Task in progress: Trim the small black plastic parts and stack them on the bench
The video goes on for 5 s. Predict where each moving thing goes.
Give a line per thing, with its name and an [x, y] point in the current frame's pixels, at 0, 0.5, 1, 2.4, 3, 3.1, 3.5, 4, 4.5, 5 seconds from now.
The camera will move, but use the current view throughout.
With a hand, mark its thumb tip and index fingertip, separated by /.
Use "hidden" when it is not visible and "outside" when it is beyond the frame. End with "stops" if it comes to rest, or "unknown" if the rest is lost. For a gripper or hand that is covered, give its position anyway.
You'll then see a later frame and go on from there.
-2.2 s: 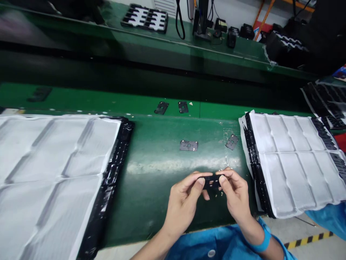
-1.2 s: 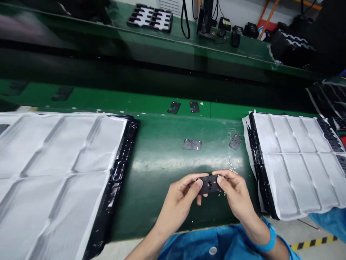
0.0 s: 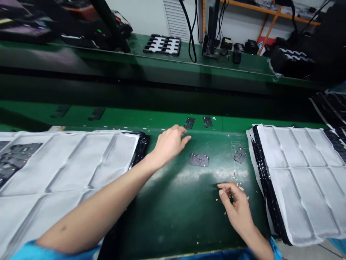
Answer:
small black plastic plate: [189, 123] [204, 129] [240, 220] [239, 196] [237, 196] [237, 195] [239, 192] [249, 190] [253, 191] [247, 193]
left hand: [188, 136]/[186, 134] [205, 135]/[204, 135] [221, 194]/[218, 206] [230, 193]/[227, 201] [222, 181]/[227, 191] [221, 180]/[227, 189] [222, 178]/[228, 187] [230, 186]/[235, 191] [230, 180]/[234, 181] [227, 182]/[232, 183]
right hand: [221, 190]/[217, 190] [225, 189]/[221, 185] [233, 188]/[222, 191] [234, 190]/[230, 193] [234, 192]/[227, 196] [234, 192]/[226, 195] [235, 190]/[227, 196] [242, 186]/[236, 194] [244, 187]/[237, 194] [240, 189]/[234, 195]

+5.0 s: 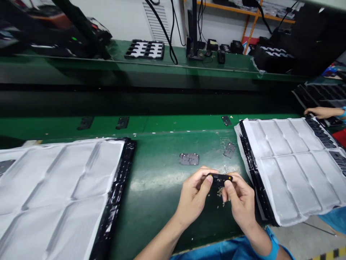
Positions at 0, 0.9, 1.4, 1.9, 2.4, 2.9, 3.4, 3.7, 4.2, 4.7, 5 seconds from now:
small black plastic plate: [220, 178] [213, 189] [213, 190] [211, 186] [222, 178] [232, 168] [227, 168] [221, 176] [189, 190] [183, 188] [185, 188]
left hand: [213, 175]/[219, 177] [205, 182]/[210, 186] [205, 186]/[211, 189] [210, 189]/[212, 193] [206, 185]/[210, 181] [230, 201]/[230, 177] [221, 201]/[221, 180] [202, 185]/[205, 175] [188, 188]/[183, 201] [184, 184]/[186, 188] [184, 187]/[187, 191]
right hand: [226, 180]/[221, 188] [221, 186]/[216, 187] [221, 181]/[217, 189] [220, 185]/[215, 182] [230, 179]/[225, 177] [236, 172]/[236, 172] [230, 175]/[229, 180] [225, 181]/[224, 186] [205, 180]/[201, 183] [196, 183]/[196, 185] [197, 182]/[197, 189]

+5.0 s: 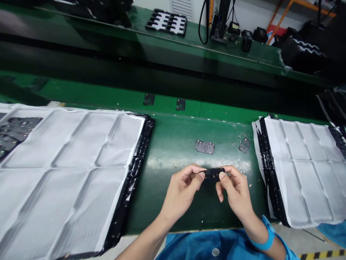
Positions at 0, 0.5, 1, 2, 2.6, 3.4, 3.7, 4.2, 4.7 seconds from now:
small black plastic plate: [212, 175] [213, 177] [204, 150] stops
small black plastic plate: [149, 99] [149, 99] [149, 99] [169, 95] hidden [263, 193] [259, 183] [270, 181] [282, 184]
left hand: [205, 173]/[206, 177] [206, 178]/[208, 183] [199, 151]/[200, 150] [179, 98]/[175, 94] [231, 169]/[221, 179] [227, 183]/[221, 196] [228, 179]/[221, 191] [227, 173]/[224, 189] [227, 169]/[221, 184]
right hand: [219, 171]/[216, 177] [220, 171]/[218, 180] [216, 174]/[214, 171] [216, 179]/[212, 186] [236, 170]/[232, 160] [233, 173]/[228, 177] [233, 174]/[229, 175] [239, 174]/[234, 179] [242, 179]/[235, 184]

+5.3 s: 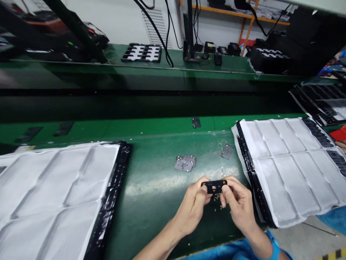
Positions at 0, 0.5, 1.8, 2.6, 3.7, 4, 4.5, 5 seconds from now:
small black plastic plate: [214, 186] [219, 180] [203, 192] [202, 198] [193, 197] [193, 196] [190, 196] [184, 168]
left hand: [208, 183]/[207, 197] [213, 186]/[215, 179] [194, 185]/[202, 190] [194, 197]/[204, 196] [187, 191]/[195, 191] [187, 189]/[194, 192] [182, 187]/[189, 190] [178, 167]/[181, 163]
right hand: [224, 185]/[217, 194] [227, 180]/[224, 185] [211, 191]/[205, 186] [210, 187]/[209, 197] [203, 202]/[195, 183] [203, 201]/[193, 185] [202, 202]/[195, 193] [210, 195]/[200, 199]

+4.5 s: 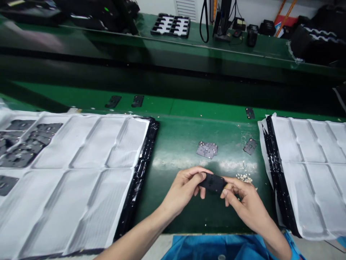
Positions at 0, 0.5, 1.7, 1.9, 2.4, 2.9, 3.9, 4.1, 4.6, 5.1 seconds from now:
small black plastic plate: [213, 183] [206, 154] [207, 157] stops
small black plastic plate: [138, 100] [138, 100] [152, 99] [163, 95] [266, 192] [262, 199] [262, 186] [260, 186] [255, 187] [249, 187]
left hand: [207, 173]/[212, 177] [201, 152]/[204, 149] [161, 100]/[158, 96] [174, 102]/[170, 100] [231, 167]/[221, 173] [231, 182]/[222, 193] [239, 183]/[230, 193] [239, 185]/[230, 195] [236, 186]/[228, 195] [235, 186]/[226, 195]
right hand: [224, 191]/[216, 180] [232, 186]/[221, 187] [232, 186]/[220, 184] [230, 186]/[221, 185] [243, 172]/[237, 156] [244, 173]/[231, 174] [249, 177]/[239, 178] [250, 175]/[239, 180] [247, 178]/[237, 182] [243, 186]/[235, 182]

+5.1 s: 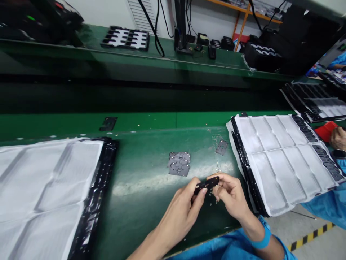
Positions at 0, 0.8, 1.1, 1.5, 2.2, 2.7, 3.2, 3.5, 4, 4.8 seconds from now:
small black plastic plate: [207, 185] [205, 189] [206, 189] [212, 183] [208, 179] [205, 184] [200, 187] [197, 189] stops
left hand: [206, 188]/[199, 200] [195, 184]/[194, 201] [194, 186]/[194, 201] [201, 194]/[205, 186] [200, 185]/[203, 181] [202, 183]/[202, 183] [193, 184]/[200, 182] [189, 184]/[196, 187] [190, 191]/[197, 189] [188, 192]/[196, 188]
right hand: [214, 187]/[206, 185] [212, 187]/[206, 199] [212, 187]/[209, 200] [218, 180]/[211, 185] [219, 179]/[208, 179] [216, 182]/[205, 180] [208, 187]/[200, 179] [205, 189]/[195, 181] [208, 184]/[200, 188] [202, 192]/[199, 189]

